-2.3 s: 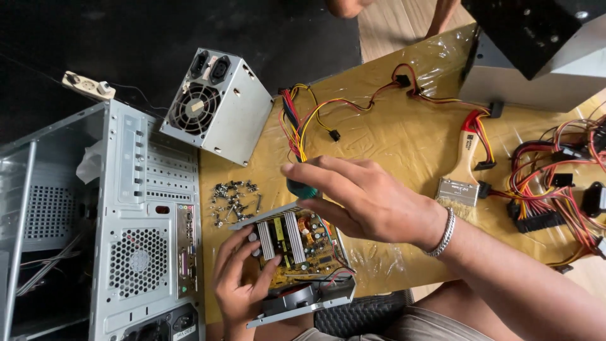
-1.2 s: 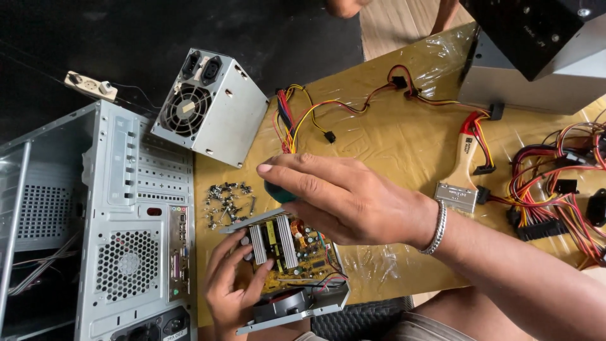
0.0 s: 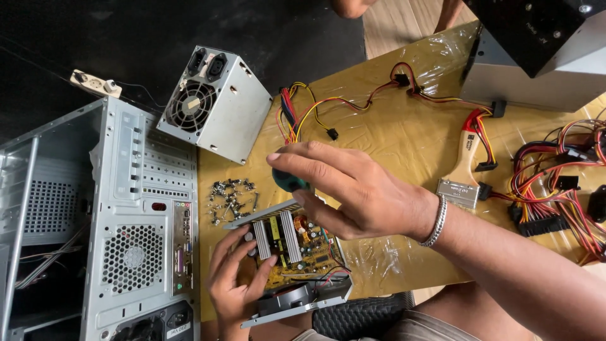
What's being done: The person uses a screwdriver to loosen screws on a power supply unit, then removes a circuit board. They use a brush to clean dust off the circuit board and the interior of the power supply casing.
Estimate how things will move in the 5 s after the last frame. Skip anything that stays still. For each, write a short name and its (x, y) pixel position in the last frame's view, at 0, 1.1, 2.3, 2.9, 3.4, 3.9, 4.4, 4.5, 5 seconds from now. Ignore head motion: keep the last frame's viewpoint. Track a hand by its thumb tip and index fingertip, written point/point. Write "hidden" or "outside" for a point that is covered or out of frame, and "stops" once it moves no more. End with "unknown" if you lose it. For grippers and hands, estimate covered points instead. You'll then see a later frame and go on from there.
green-handled screwdriver: (291, 181) (299, 180) (296, 186) (289, 192) (291, 188) (296, 177) (329, 161) (341, 151) (371, 190)
right hand: (300, 194)/(276, 159) (315, 182)/(282, 162) (289, 202)/(278, 172) (323, 186)/(281, 166) (311, 189)/(274, 152) (294, 184)/(278, 132) (343, 138)/(338, 80) (336, 126)/(327, 85) (339, 153)/(345, 161)

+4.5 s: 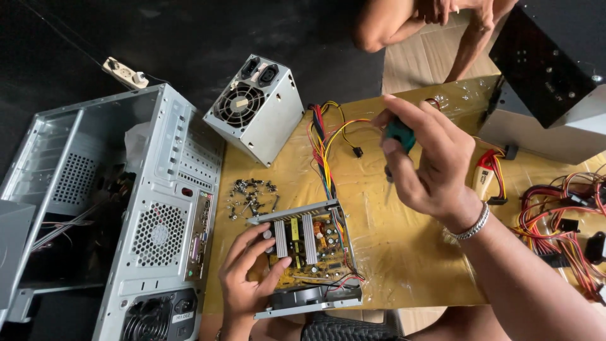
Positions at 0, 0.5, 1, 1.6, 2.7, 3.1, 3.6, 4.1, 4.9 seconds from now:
green-handled screwdriver: (394, 156) (393, 205) (401, 180) stops
power supply circuit board: (307, 248) (307, 248) (307, 248) (307, 248) (307, 248) (307, 248) (319, 258) (322, 258) (344, 259)
open metal power supply casing with fan: (307, 265) (307, 265) (307, 265) (307, 265) (307, 265) (307, 265) (320, 275) (340, 270) (338, 277)
left hand: (289, 258)/(274, 241) (288, 258)/(274, 241) (282, 260)/(270, 245) (262, 273)/(261, 253) (286, 286)/(273, 263) (287, 317)/(246, 253) outside/(243, 262) (327, 327)/(249, 260) (334, 340)/(255, 266)
right hand: (389, 136)/(386, 102) (365, 169)/(369, 177) (353, 215)/(356, 210) (364, 191)/(352, 189) (381, 283)/(374, 272) (343, 265)/(344, 249) (330, 252)/(322, 239) (332, 233)/(334, 233) (347, 233)/(348, 234)

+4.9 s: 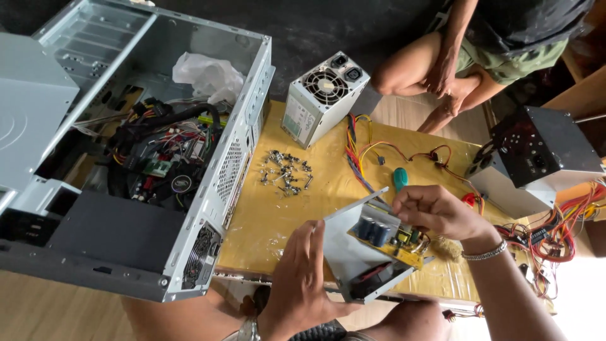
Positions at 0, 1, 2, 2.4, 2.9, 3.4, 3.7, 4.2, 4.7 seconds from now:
power supply circuit board: (393, 237) (409, 224) (404, 200) (399, 199) (395, 197) (398, 191) (396, 184) (394, 178) (393, 172)
open metal power supply casing with fan: (365, 256) (379, 264) (368, 248) stops
wooden paintbrush with red tip: (456, 232) (456, 232) (456, 232) (456, 232) (455, 221) (451, 218) (466, 225) (496, 164) (459, 156)
left hand: (367, 303)/(320, 223) (387, 242)/(390, 187) (406, 183)/(381, 182) (406, 177)/(372, 181) (398, 182)/(383, 179) (394, 172)/(392, 161) (387, 165)/(395, 159) (386, 157)/(391, 147) (388, 135)/(391, 135)
right hand: (400, 217)/(396, 219) (407, 218)/(388, 209) (435, 194)/(436, 182) (464, 176)/(465, 183) (440, 212)/(467, 216) (447, 214)/(456, 216) (455, 206)/(457, 214) (507, 163)/(501, 149) (403, 170)/(419, 157)

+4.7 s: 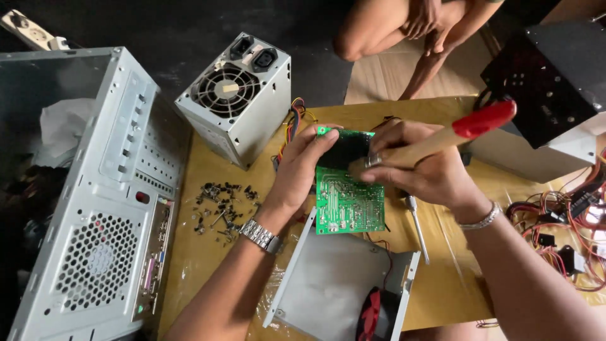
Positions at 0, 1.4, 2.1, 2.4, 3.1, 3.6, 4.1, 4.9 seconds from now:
wooden paintbrush with red tip: (431, 144) (443, 141) (457, 124) (439, 139) (448, 135) (432, 163) (398, 220) (408, 201)
left hand: (334, 131)/(340, 127) (322, 127)/(357, 139) (334, 131)/(330, 156) (329, 131)/(350, 133) (314, 128)/(330, 127) (316, 129)/(340, 127) (324, 132)/(341, 131) (312, 130)/(335, 128)
right hand: (360, 179)/(378, 154) (379, 138)/(391, 143) (404, 124)/(400, 111) (373, 157)/(384, 130) (386, 141)/(394, 119) (367, 160)/(382, 151) (345, 232)/(337, 218) (364, 233)/(363, 223)

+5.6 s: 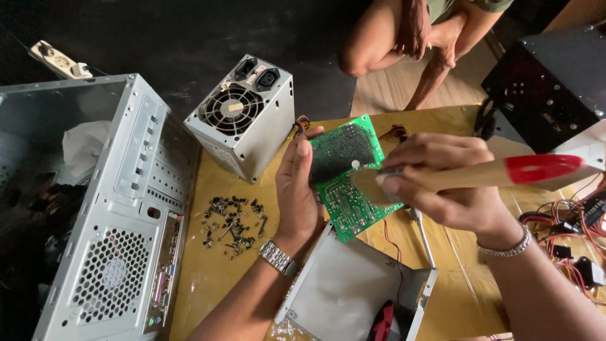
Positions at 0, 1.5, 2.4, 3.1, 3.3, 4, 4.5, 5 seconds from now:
power supply circuit board: (352, 178) (346, 175) (338, 174) (364, 192) (362, 200) (365, 199) (359, 193) (357, 190)
wooden paintbrush with red tip: (459, 177) (463, 126) (429, 192) (462, 230) (426, 258) (411, 271) (470, 199) (448, 231)
left hand: (304, 144)/(322, 134) (283, 140)/(306, 127) (283, 148)/(300, 133) (326, 182)/(338, 148) (330, 191)/(348, 157) (329, 196)/(352, 161) (327, 171)/(337, 150) (321, 170)/(334, 150)
right hand: (384, 183)/(384, 172) (427, 114)/(396, 130) (370, 198)/(383, 191) (398, 187)/(390, 184) (400, 218)/(368, 185) (378, 232)/(363, 211) (390, 193)/(400, 166) (368, 200)/(385, 206)

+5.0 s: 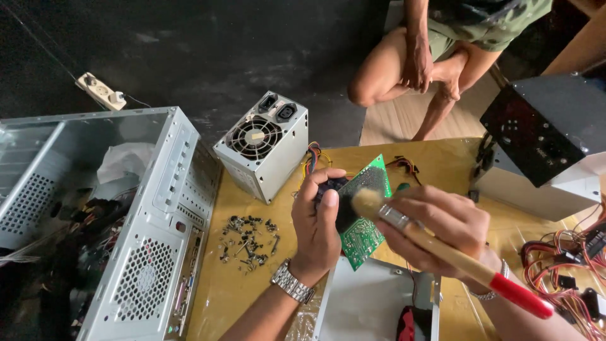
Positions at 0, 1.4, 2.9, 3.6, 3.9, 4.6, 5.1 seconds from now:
power supply circuit board: (363, 212) (354, 205) (362, 208) (356, 204) (351, 200) (343, 194) (344, 196)
wooden paintbrush with red tip: (443, 251) (453, 185) (428, 192) (418, 208) (435, 218) (424, 186) (422, 197)
left hand: (330, 193)/(343, 176) (307, 178)/(327, 167) (354, 181)/(345, 163) (341, 175)/(337, 164) (330, 174)/(330, 159) (314, 174)/(309, 158) (317, 174)/(311, 159)
right hand: (372, 220)/(387, 226) (410, 161)/(417, 171) (386, 188)/(393, 180) (370, 225)/(375, 214) (376, 238)/(375, 218) (399, 175)/(403, 171) (383, 179)/(391, 175)

